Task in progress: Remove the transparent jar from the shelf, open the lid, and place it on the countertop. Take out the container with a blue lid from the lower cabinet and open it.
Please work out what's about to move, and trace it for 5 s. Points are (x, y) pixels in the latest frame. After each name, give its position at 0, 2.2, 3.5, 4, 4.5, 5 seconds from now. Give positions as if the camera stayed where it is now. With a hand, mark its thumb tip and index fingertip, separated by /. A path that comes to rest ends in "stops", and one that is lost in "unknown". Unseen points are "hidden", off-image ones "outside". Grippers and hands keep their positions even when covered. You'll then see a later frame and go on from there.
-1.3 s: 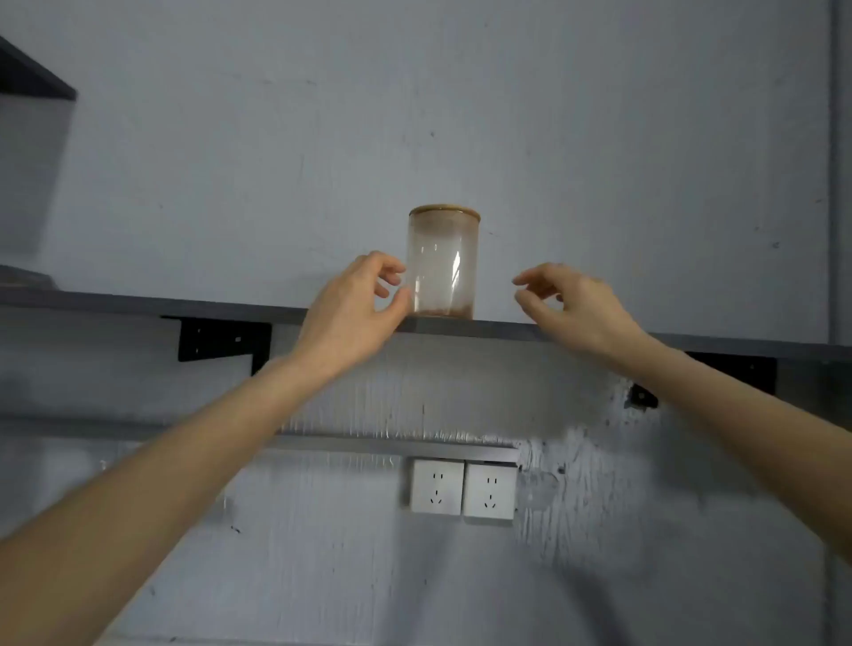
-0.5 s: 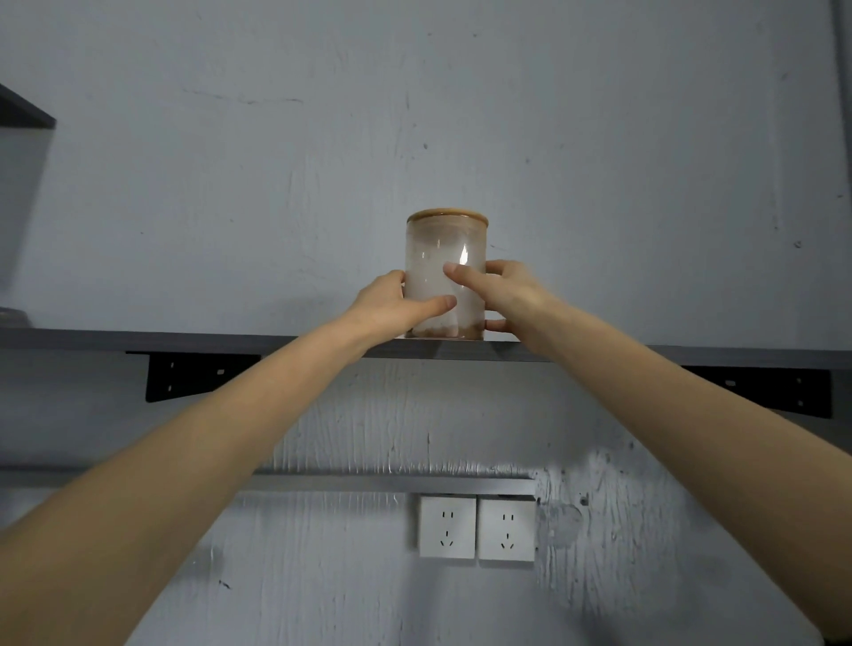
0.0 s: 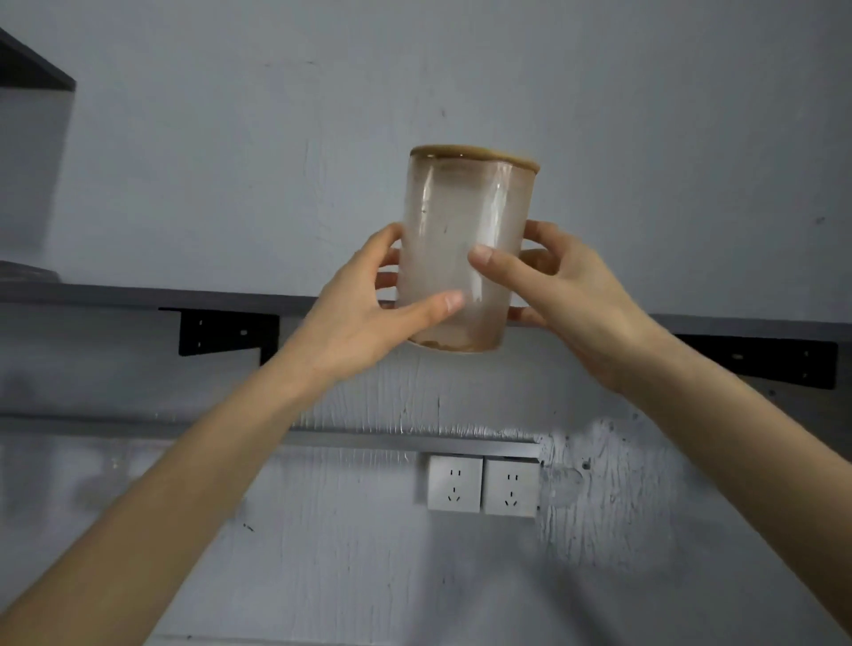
transparent glass jar: (462, 253) outside outside outside outside outside
round wooden lid: (474, 157) outside outside outside stops
left hand: (474, 297)/(442, 221) outside outside outside outside outside
right hand: (473, 254)/(493, 225) outside outside outside outside outside

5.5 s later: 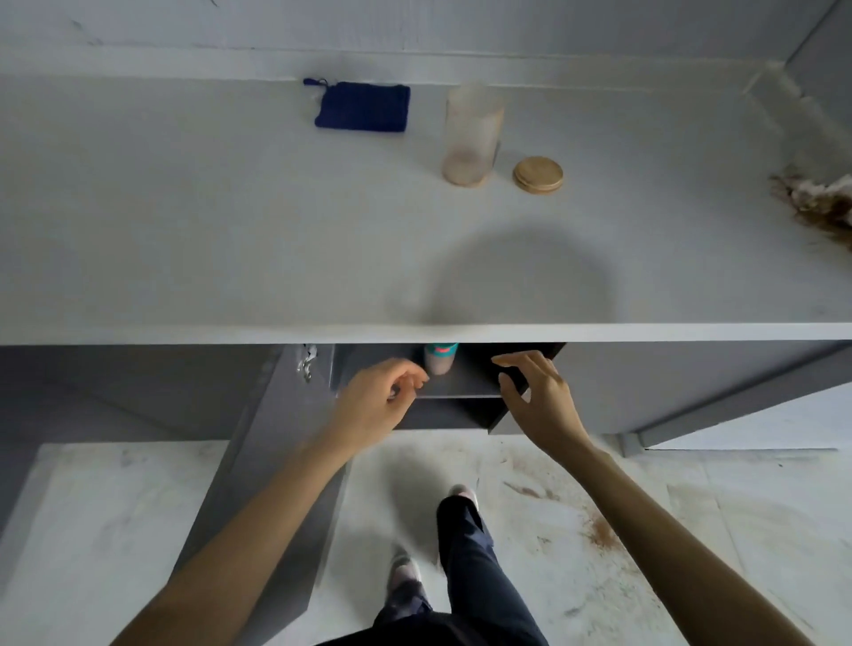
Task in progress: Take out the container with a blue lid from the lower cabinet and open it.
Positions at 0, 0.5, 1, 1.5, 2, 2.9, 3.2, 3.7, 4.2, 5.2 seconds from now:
frosted powder container: (439, 360) (439, 360) (436, 361) (440, 361) (445, 389) (433, 367) (463, 279) (485, 183) (480, 165) (418, 169)
teal lid with red button: (441, 348) (441, 348) (441, 344) (442, 338) (448, 359) (446, 299) (470, 210) (486, 137) (483, 125) (414, 108)
left hand: (409, 378)/(426, 379) (401, 411)/(409, 404) (437, 367)/(424, 344) (446, 364)/(432, 346) (459, 386)/(435, 363) (451, 357)/(408, 304) (476, 274)/(436, 219) (497, 183)/(459, 136) (501, 183)/(477, 123) (439, 171)/(409, 121)
right hand: (502, 377)/(493, 359) (475, 399)/(467, 389) (443, 359)/(456, 328) (435, 352)/(454, 330) (435, 373)/(462, 349) (424, 334)/(467, 272) (446, 247)/(489, 183) (470, 162)/(498, 119) (463, 161)/(489, 120) (399, 132)/(414, 75)

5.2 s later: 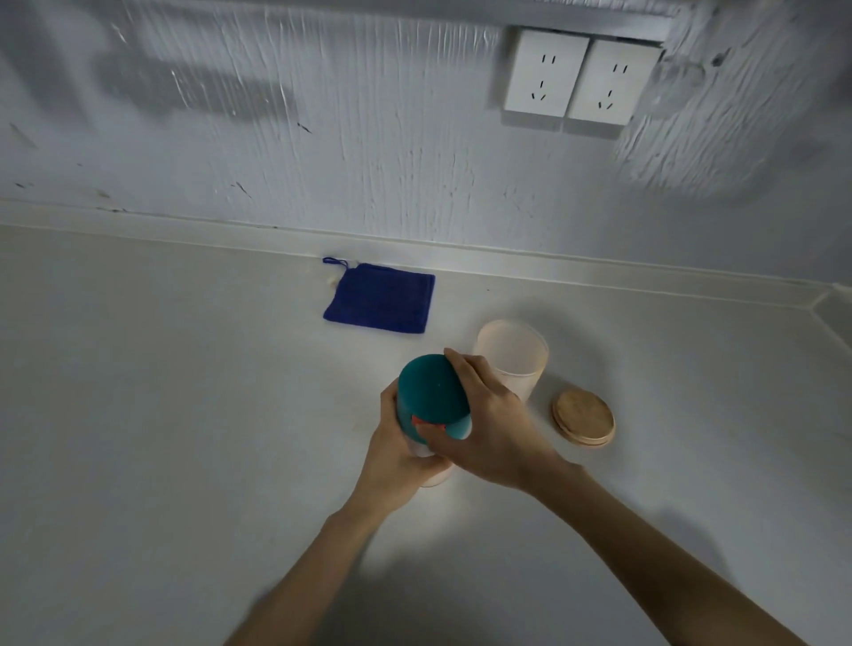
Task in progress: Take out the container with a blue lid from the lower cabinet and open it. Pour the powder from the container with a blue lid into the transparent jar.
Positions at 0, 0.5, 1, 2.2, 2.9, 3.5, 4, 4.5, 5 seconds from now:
frosted powder container: (431, 456) (428, 446) (428, 452) (431, 447) (440, 424) (441, 426) (441, 427) (443, 427) (492, 440)
teal lid with red button: (434, 396) (430, 388) (426, 392) (447, 398) (548, 303) (586, 461) (604, 477) stops
left hand: (460, 449)/(426, 381) (465, 448)/(424, 381) (458, 427)/(424, 379) (452, 454)/(442, 381) (455, 454)/(447, 384) (468, 458)/(446, 390) (463, 461)/(445, 389) (466, 470)/(441, 395) (494, 478)/(483, 409)
right hand: (410, 423)/(438, 341) (407, 418)/(435, 339) (408, 421)/(413, 349) (454, 426)/(414, 352) (542, 348)/(557, 265) (563, 486)/(620, 424) (573, 505)/(625, 468) (567, 498)/(639, 444) (465, 478)/(506, 395)

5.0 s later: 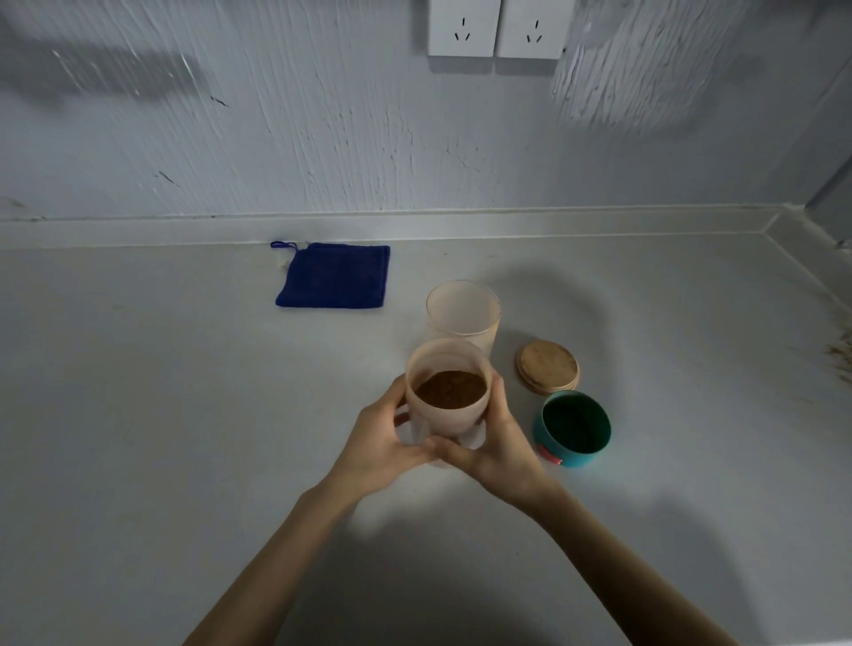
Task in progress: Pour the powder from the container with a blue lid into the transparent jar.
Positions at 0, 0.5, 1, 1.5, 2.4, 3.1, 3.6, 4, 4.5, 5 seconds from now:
frosted powder container: (447, 402) (541, 316) (536, 286) (542, 277) (543, 268) (539, 262) (539, 270) (536, 272) (543, 300) (466, 379)
left hand: (454, 440)/(435, 373) (447, 351)/(434, 305) (486, 355)/(423, 281) (481, 351)/(445, 288) (477, 350)/(441, 289) (479, 351)/(443, 290) (477, 351)/(444, 290) (477, 350)/(442, 286) (474, 324)/(445, 266) (466, 412)/(444, 347)
right hand: (422, 445)/(456, 356) (514, 346)/(549, 268) (517, 332)/(524, 247) (527, 321)/(512, 241) (534, 313)/(502, 244) (540, 312)/(497, 247) (525, 313)/(517, 230) (512, 298)/(537, 221) (517, 304)/(556, 254) (435, 404)/(477, 330)

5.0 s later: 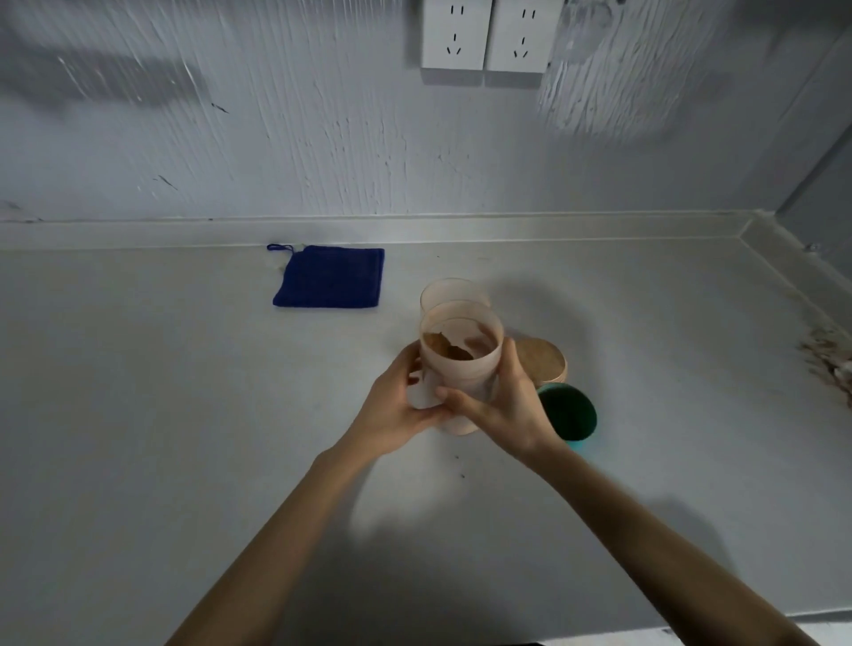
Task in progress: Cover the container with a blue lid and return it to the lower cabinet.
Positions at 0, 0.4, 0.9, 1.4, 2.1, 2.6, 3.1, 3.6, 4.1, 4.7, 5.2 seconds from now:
frosted powder container: (461, 369) (416, 400) (415, 401) (415, 399) (415, 400) (420, 398) (413, 406) (414, 414) stops
teal lid with red button: (566, 416) (566, 416) (566, 416) (560, 419) (537, 360) (476, 320) (432, 358) (412, 367) stops
left hand: (460, 401)/(439, 340) (422, 436)/(398, 379) (438, 433)/(404, 373) (436, 433)/(404, 376) (438, 433)/(401, 376) (437, 432)/(400, 378) (437, 435)/(399, 378) (435, 430)/(397, 376) (436, 432)/(400, 375) (435, 433)/(403, 376) (438, 436)/(408, 377)
right hand: (431, 391)/(470, 323) (389, 432)/(420, 357) (525, 388)/(558, 347) (528, 446)/(593, 400) (509, 389)/(561, 329) (467, 342)/(490, 281) (426, 377)/(401, 301) (402, 380)/(372, 314) (403, 381)/(372, 320) (411, 386)/(382, 311) (413, 382)/(376, 318)

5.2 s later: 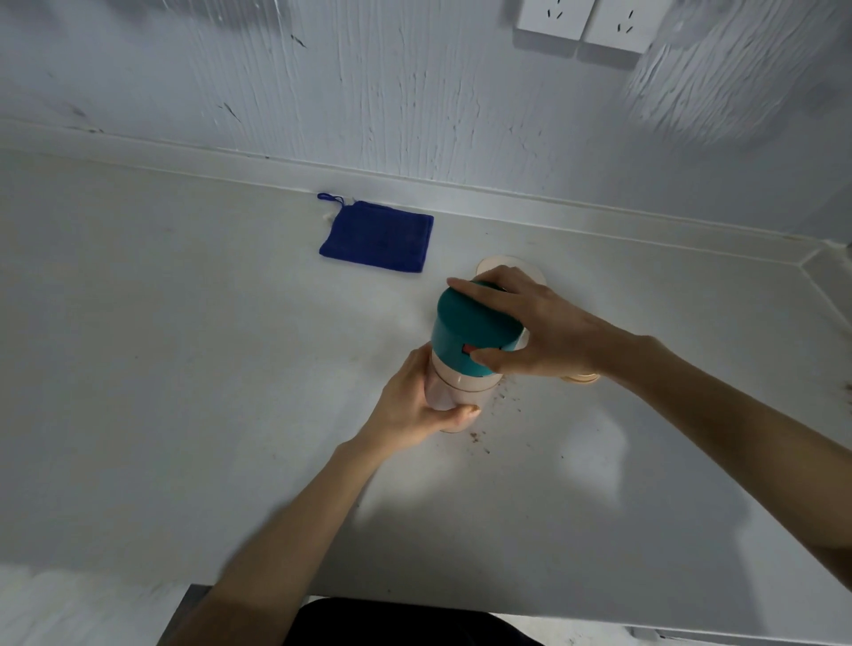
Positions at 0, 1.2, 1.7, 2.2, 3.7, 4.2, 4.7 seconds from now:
frosted powder container: (458, 385) (453, 396) (457, 397) (440, 375) (452, 420) outside outside
teal lid with red button: (475, 330) (472, 347) (471, 346) (455, 326) (471, 346) outside outside
left hand: (479, 408)/(452, 346) (482, 413)/(456, 356) (482, 408)/(460, 339) (462, 381)/(430, 325) (468, 442)/(449, 359) outside outside
right hand: (468, 350)/(441, 280) (457, 371)/(461, 297) (458, 367)/(458, 297) (433, 342)/(451, 284) (467, 427)/(487, 368) outside outside

